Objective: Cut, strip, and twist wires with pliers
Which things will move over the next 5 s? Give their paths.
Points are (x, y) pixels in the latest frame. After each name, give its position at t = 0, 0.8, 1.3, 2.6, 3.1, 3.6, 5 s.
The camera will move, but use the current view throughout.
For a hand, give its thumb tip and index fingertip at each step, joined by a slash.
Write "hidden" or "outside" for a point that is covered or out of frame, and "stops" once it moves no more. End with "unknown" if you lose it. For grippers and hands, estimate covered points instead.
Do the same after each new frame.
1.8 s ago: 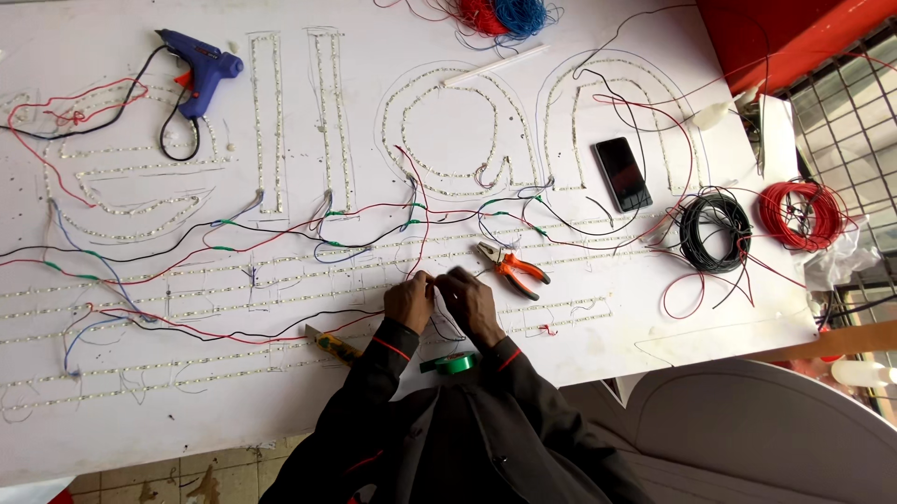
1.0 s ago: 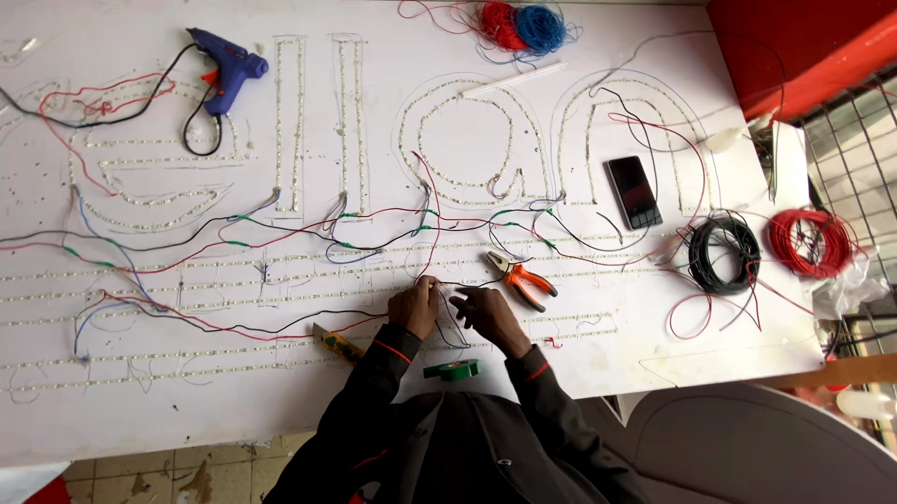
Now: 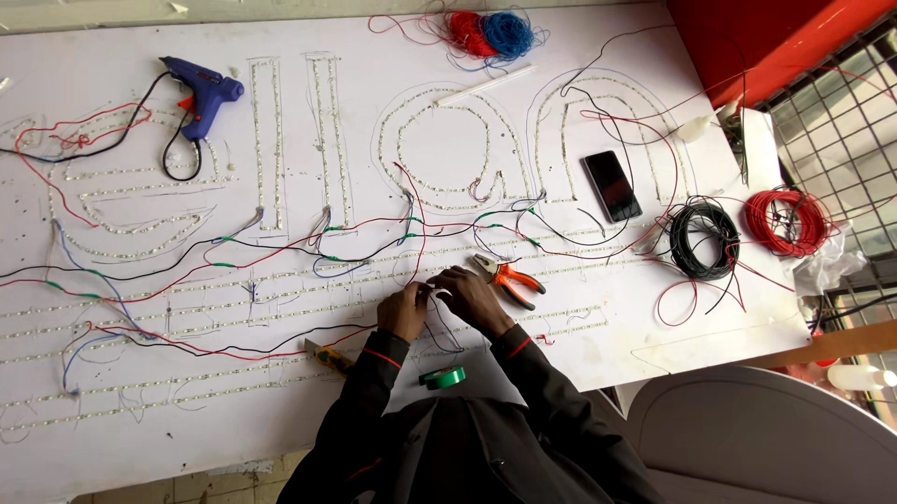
red and black wires: (422, 287) (421, 290) (420, 287) (419, 291) (420, 291) (423, 294) (400, 308)
left hand: (425, 292)/(426, 290) (423, 300)/(419, 297) (423, 298)/(423, 291) (418, 299)/(422, 295) (422, 300)/(422, 296) (419, 302)/(423, 297) (395, 313)/(394, 295)
right hand: (438, 295)/(432, 287) (435, 292)/(440, 293) (443, 274)/(441, 269) (433, 295)/(434, 295) (446, 270)/(444, 271) (436, 295)/(438, 297) (427, 330)/(427, 323)

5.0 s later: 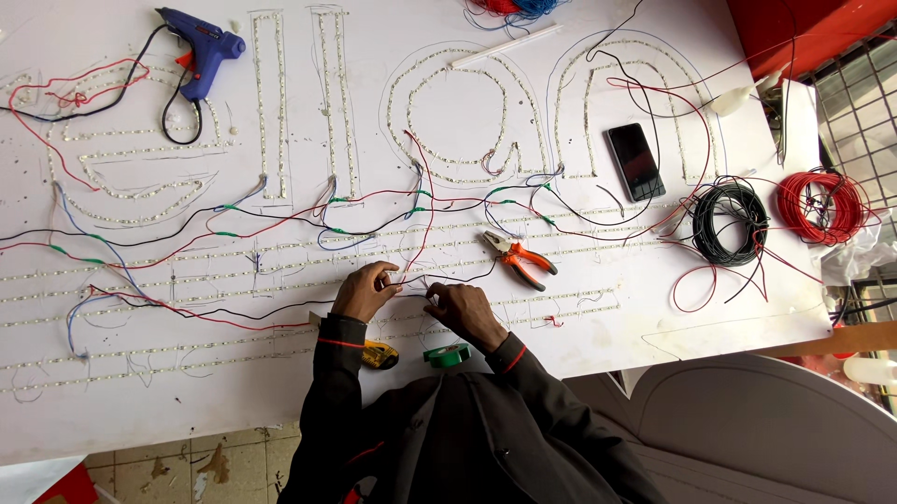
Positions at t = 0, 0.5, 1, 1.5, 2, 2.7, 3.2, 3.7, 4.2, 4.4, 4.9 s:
red and black wires: (404, 284) (404, 285) (405, 280) (420, 290) (406, 285) (421, 275) stops
left hand: (398, 289)/(397, 270) (399, 292)/(397, 272) (398, 291)/(395, 275) (425, 301)/(432, 300) (383, 265)/(389, 269) (428, 284)/(424, 280) (431, 283)/(428, 282) (428, 287)/(426, 284) (430, 284)/(429, 281) (430, 282)/(433, 279) (421, 283)/(425, 279)
right hand: (431, 308)/(431, 300) (433, 302)/(439, 298) (433, 292)/(444, 291) (445, 298)/(454, 306) (432, 302)/(434, 302) (434, 280)/(434, 278) (437, 285)/(435, 274) (433, 288)/(434, 285) (433, 288)/(435, 284) (435, 273)/(440, 284) (433, 269)/(440, 270)

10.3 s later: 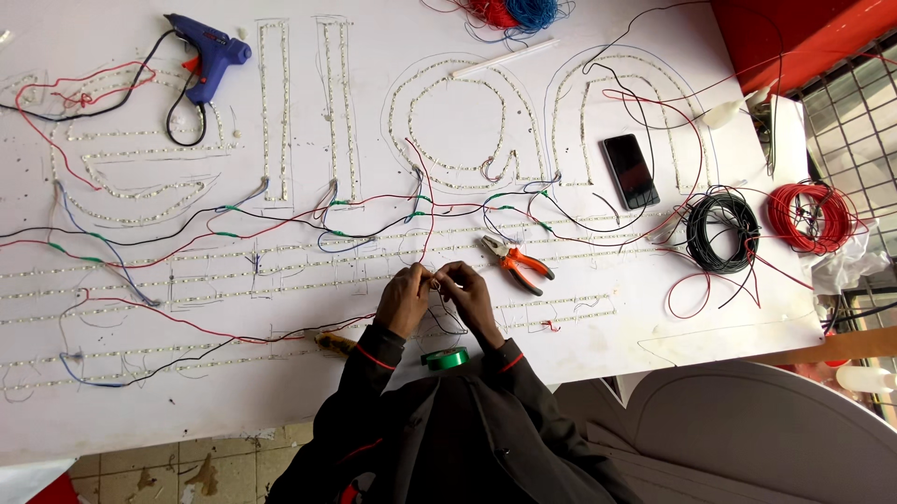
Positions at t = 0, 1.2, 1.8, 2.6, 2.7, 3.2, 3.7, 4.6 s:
left hand: (431, 282)/(429, 280) (434, 278)/(428, 278) (439, 300)/(437, 298) (435, 287)/(431, 285) stops
right hand: (436, 275)/(439, 275) (438, 274)/(434, 275) (446, 287)/(448, 293) (443, 272)/(436, 280) stops

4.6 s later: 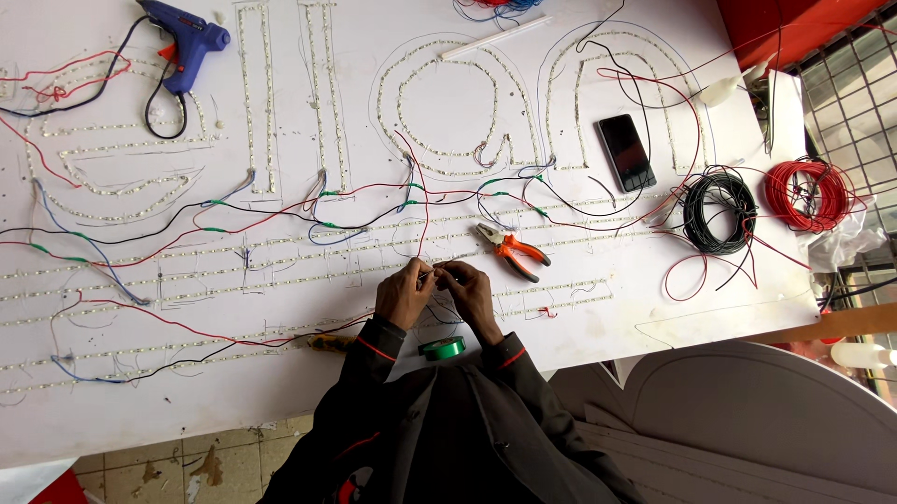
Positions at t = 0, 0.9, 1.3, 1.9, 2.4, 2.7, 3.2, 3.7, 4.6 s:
left hand: (429, 276)/(425, 277) (429, 279)/(425, 277) (432, 276)/(428, 276) (446, 284)/(440, 281) (429, 277)/(426, 274) (429, 277)/(425, 275) (432, 273)/(428, 276) (436, 276)/(433, 272) (431, 271)/(425, 272)
right hand: (435, 270)/(436, 270) (437, 274)/(435, 270) (436, 271)/(433, 270) (445, 270)/(445, 277) (435, 264)/(439, 270) (428, 264)/(442, 261) (438, 271)/(439, 272) (468, 242)/(460, 232) (434, 267)/(435, 271)

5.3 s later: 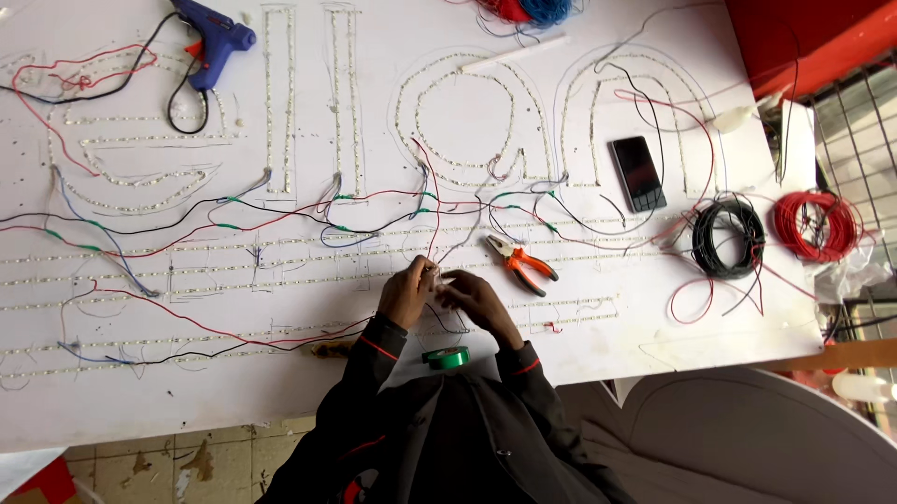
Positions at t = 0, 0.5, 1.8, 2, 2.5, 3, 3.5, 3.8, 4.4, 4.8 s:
red and black wires: (432, 267) (439, 257) (424, 249) (422, 253) (429, 259) (437, 260) (443, 259) (449, 258) (455, 266) (457, 265)
left hand: (431, 271)/(431, 273) (445, 263)/(447, 267) (423, 252)/(419, 255) (426, 256)/(425, 255) (444, 271)/(433, 266) (446, 271)/(437, 266) (449, 271)/(441, 266) (449, 272)/(449, 265) stops
right hand: (441, 289)/(439, 279) (463, 296)/(485, 316) (444, 272)/(440, 274) (434, 269)/(432, 271) (431, 257)/(438, 253) (441, 256)/(449, 257) (446, 254)/(454, 252) (453, 254)/(461, 253) (456, 279)/(462, 269) (462, 263)/(465, 265)

